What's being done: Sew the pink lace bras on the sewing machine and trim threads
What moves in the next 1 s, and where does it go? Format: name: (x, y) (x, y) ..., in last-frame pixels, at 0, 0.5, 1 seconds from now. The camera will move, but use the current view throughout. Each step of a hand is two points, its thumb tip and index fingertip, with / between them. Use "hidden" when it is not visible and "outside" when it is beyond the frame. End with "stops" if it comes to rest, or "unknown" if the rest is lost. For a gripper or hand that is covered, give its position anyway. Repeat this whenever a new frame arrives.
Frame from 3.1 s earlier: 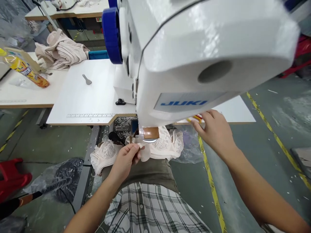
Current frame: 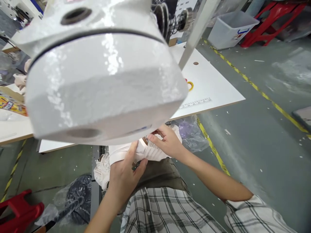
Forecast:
right hand: (148, 136)/(148, 134) (149, 140)/(151, 138) (152, 142)/(152, 139)

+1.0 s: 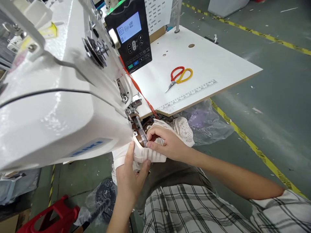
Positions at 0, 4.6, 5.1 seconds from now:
pink lace bra with brown straps: (141, 153) (145, 212) (155, 194)
left hand: (144, 160)/(130, 143) (134, 201)/(133, 189) unknown
right hand: (147, 144)/(149, 140) (140, 219)/(149, 213) unknown

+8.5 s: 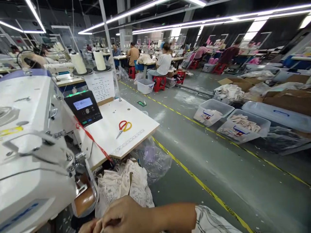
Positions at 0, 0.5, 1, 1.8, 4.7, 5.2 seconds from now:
pink lace bra with brown straps: (119, 201) outside outside (103, 221) (109, 202) (107, 225)
right hand: (108, 228)/(107, 227) (106, 207)/(112, 210) (106, 222)/(108, 228) (91, 200)/(100, 192) (103, 196)/(107, 192) outside

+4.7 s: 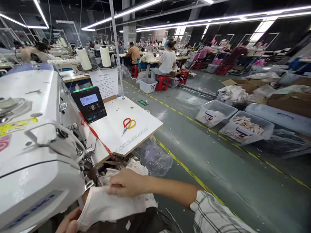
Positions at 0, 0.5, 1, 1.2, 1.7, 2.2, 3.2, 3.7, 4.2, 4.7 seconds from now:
red and yellow scissors: (128, 125) (128, 125) (128, 125) (128, 125) (128, 125) (132, 135) outside outside (128, 187) (126, 145)
pink lace bra with brown straps: (114, 204) (111, 228) outside outside outside outside outside outside outside outside
right hand: (108, 198)/(111, 194) outside outside/(97, 232) (98, 231)/(93, 218) (109, 215)/(104, 215) (131, 136)/(128, 133) (124, 228)/(114, 220) outside/(108, 223) (132, 186)/(129, 178) outside/(120, 225)

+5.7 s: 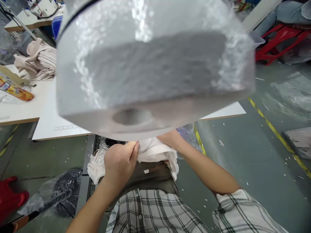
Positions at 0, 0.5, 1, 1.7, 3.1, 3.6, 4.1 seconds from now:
pink lace bra with brown straps: (155, 151) (156, 152) (155, 152) (151, 152) (145, 170) (143, 205) (162, 188)
left hand: (136, 146)/(137, 139) (135, 145)/(136, 138) (135, 144)/(135, 139) (131, 146)/(132, 141) (139, 175)/(137, 173) (108, 210)/(122, 208) (129, 172)/(128, 156)

